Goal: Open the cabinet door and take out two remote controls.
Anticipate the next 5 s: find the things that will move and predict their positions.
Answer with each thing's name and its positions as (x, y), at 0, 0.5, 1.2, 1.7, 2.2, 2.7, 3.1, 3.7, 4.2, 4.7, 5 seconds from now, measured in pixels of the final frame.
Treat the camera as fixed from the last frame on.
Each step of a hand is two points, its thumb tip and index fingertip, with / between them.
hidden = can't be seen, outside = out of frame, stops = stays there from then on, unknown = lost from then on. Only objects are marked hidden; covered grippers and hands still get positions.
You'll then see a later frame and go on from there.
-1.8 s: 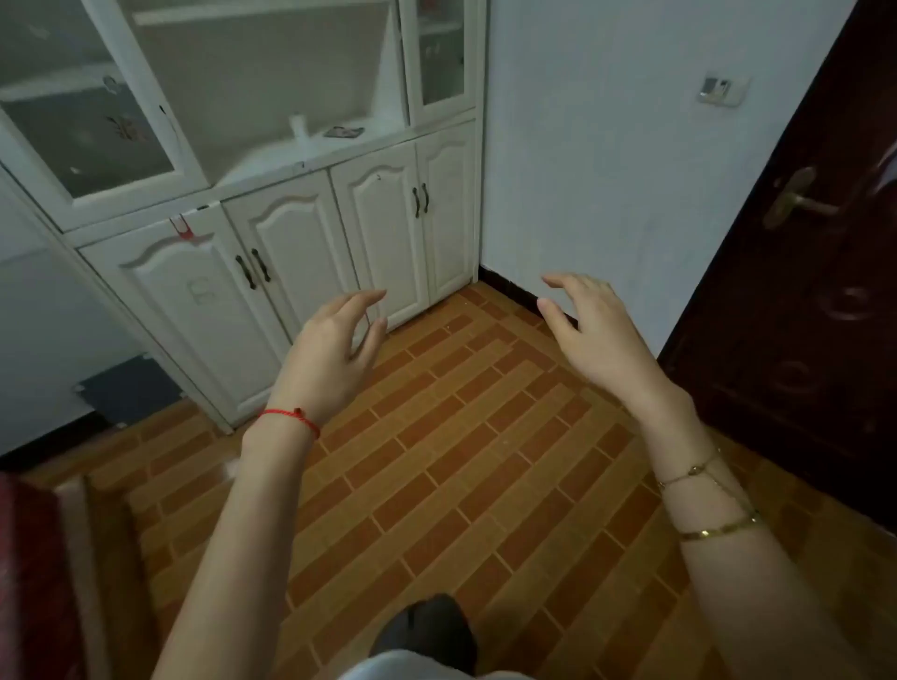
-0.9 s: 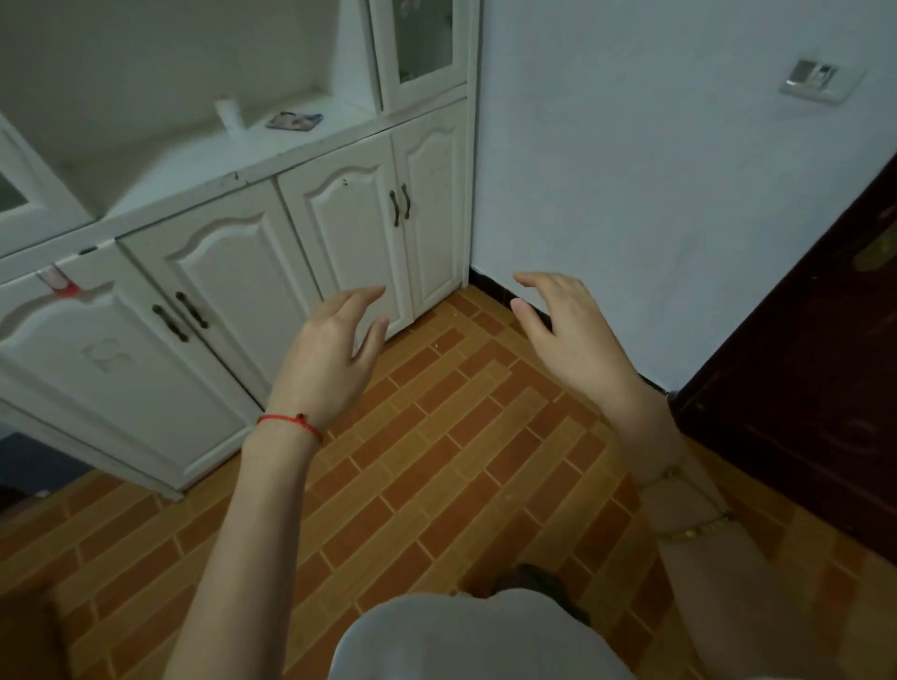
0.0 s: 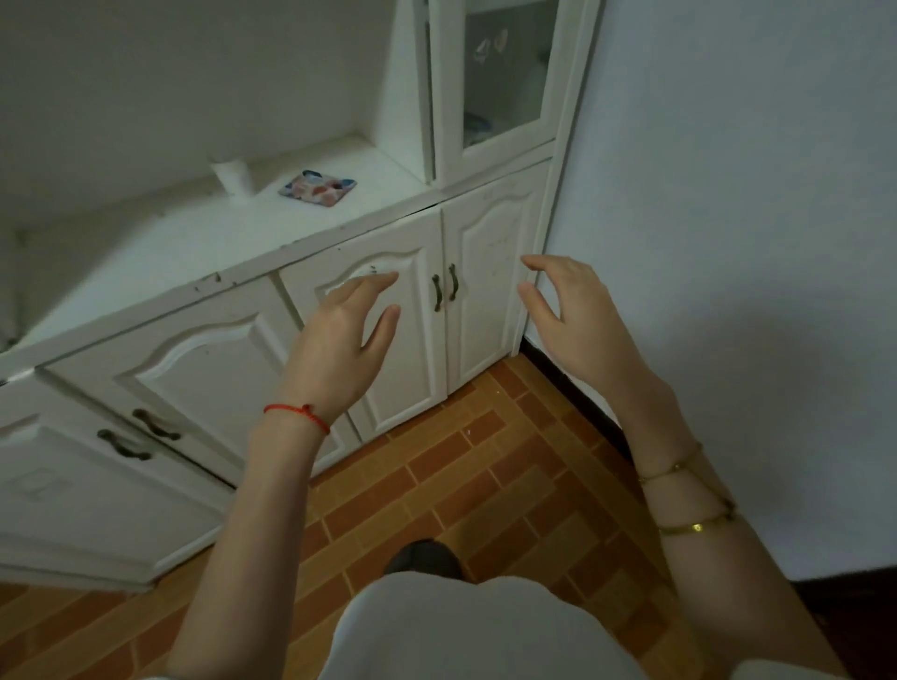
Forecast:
white cabinet door with glass pane: (505, 81) (505, 81) (505, 81) (505, 81) outside outside outside outside outside outside outside
left hand: (394, 307)/(392, 276) (398, 188)/(399, 169) (410, 101)/(409, 80) outside outside outside outside outside outside outside outside
right hand: (526, 286)/(526, 259) (486, 175)/(488, 160) (473, 97)/(474, 84) outside outside outside outside outside outside outside outside

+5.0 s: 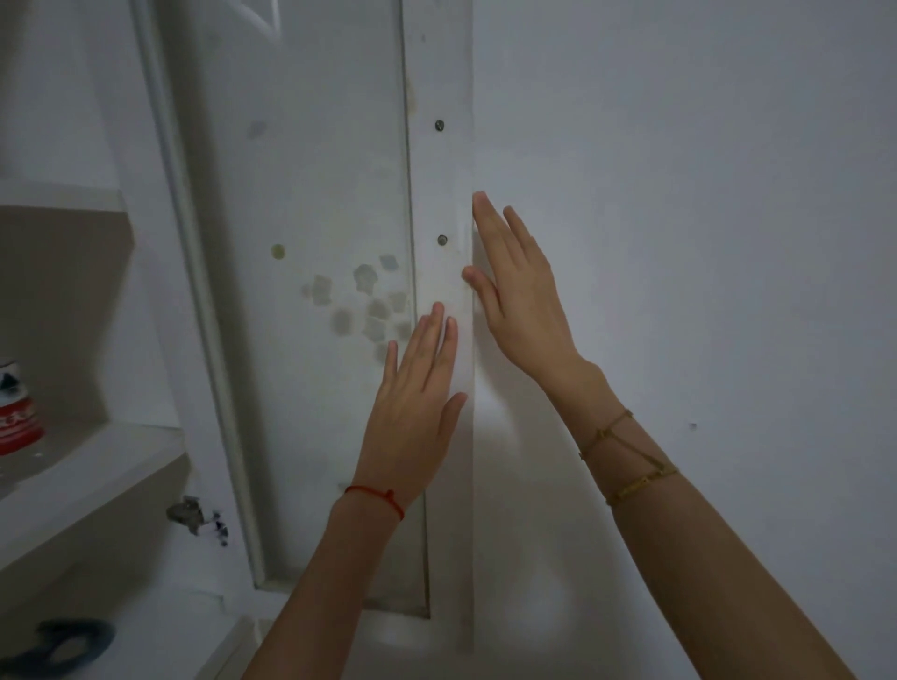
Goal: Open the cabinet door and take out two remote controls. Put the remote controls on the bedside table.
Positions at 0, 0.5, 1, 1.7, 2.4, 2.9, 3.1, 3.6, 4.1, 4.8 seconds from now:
white cabinet door with glass pane: (320, 287) (265, 361) (265, 361) (265, 361) (265, 361) (265, 361) (265, 361) (265, 361) (265, 361) hidden
left hand: (459, 385)/(444, 321) (391, 401)/(371, 336) (93, 512)/(39, 440) outside outside outside outside outside outside unknown
right hand: (473, 263)/(483, 203) (424, 284)/(428, 245) (155, 402)/(152, 359) outside outside outside outside outside outside outside

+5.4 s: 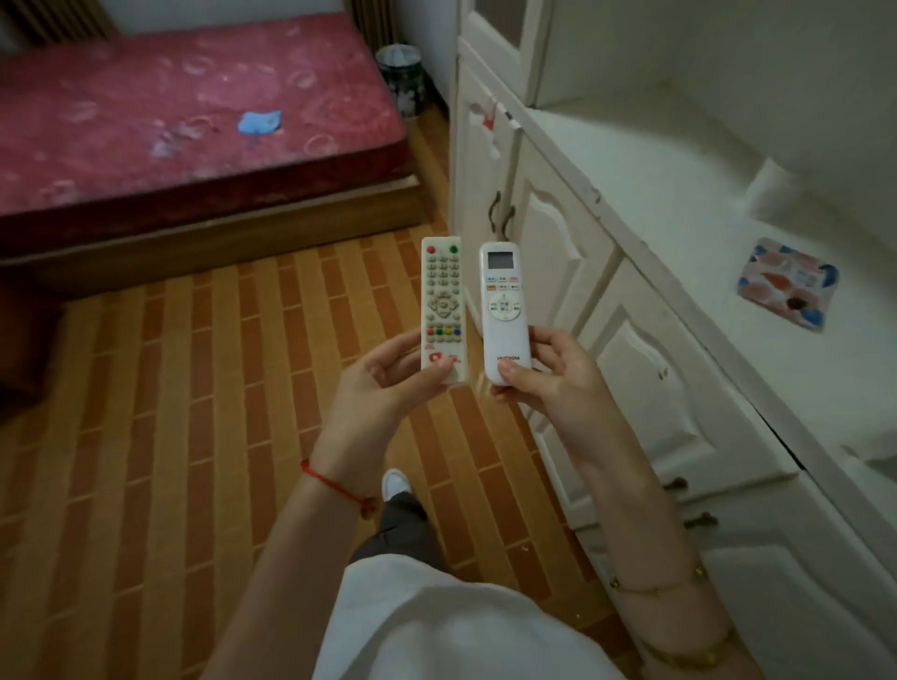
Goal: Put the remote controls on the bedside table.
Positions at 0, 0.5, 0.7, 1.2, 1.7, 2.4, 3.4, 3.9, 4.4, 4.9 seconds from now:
cream TV remote with colored buttons: (443, 306) (211, 170) (151, 145) (37, 76) outside outside outside outside outside outside
white air conditioner remote with screen: (503, 311) (263, 167) (201, 142) (88, 78) outside outside outside outside outside outside
left hand: (451, 367)/(442, 330) (234, 216)/(222, 196) (180, 188)/(164, 169) (78, 106)/(52, 95) outside outside outside outside outside outside
right hand: (498, 363)/(515, 328) (272, 206)/(285, 188) (213, 176)/(224, 161) (106, 104)/(111, 96) outside outside outside outside outside outside

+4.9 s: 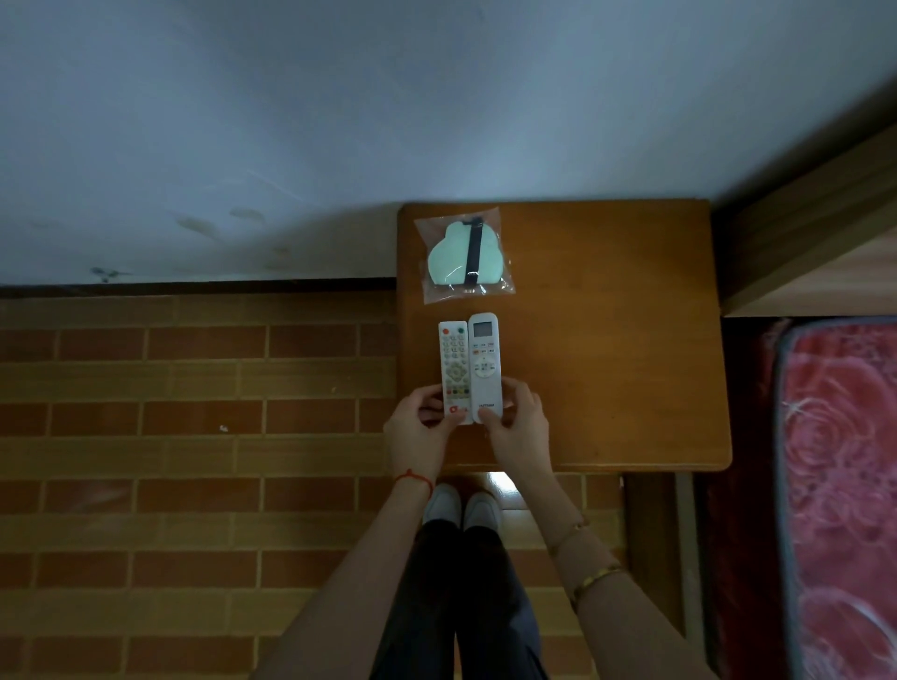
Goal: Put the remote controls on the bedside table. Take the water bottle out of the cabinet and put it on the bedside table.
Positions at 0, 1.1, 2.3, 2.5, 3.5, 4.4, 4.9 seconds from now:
cream TV remote with colored buttons: (454, 372) (444, 405) (444, 405) (444, 405) hidden hidden hidden
left hand: (465, 414)/(449, 390) (410, 453)/(391, 384) unknown
right hand: (483, 411)/(500, 380) (546, 431)/(569, 369) unknown

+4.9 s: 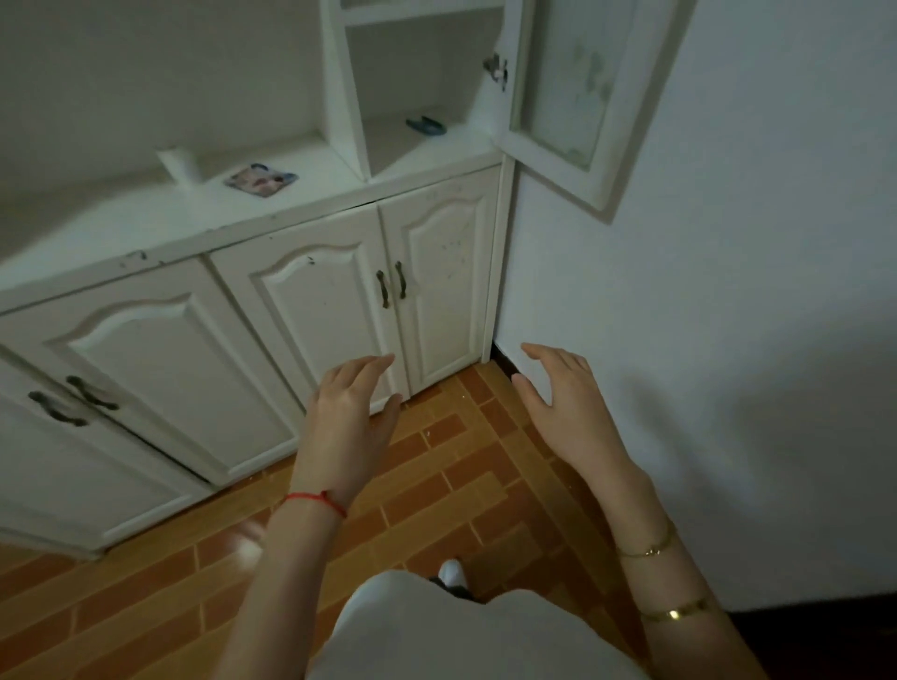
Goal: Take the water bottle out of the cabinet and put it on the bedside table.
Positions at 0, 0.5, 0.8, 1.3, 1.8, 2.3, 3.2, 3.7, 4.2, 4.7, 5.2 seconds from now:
water bottle with red cap and label: hidden hidden hidden outside outside outside outside outside (403, 55) (378, 110) (322, 183)
left hand: (396, 396)/(389, 357) (391, 276)/(385, 251) (402, 218)/(395, 196) (423, 123)/(416, 102) outside outside outside outside (410, 89)/(402, 60) (397, 141)/(381, 115) (376, 208)/(339, 195)
right hand: (518, 370)/(523, 345) (472, 271)/(477, 253) (468, 212)/(469, 197) (469, 106)/(468, 93) outside outside outside outside outside (393, 41)/(388, 29) (342, 114)/(324, 101)

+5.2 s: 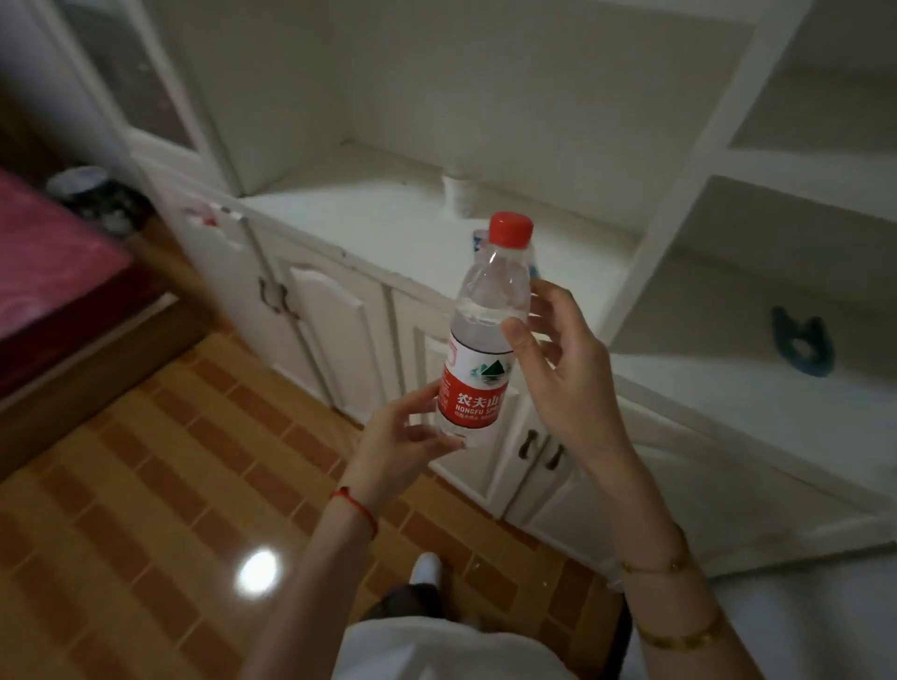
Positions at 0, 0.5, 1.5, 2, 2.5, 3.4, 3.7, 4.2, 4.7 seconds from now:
water bottle with red cap and label: (485, 336) (225, 371) outside outside outside hidden hidden hidden outside
left hand: (463, 447)/(455, 380) (245, 479)/(214, 424) outside outside outside unknown
right hand: (505, 319)/(517, 277) (188, 346)/(201, 312) outside outside outside unknown

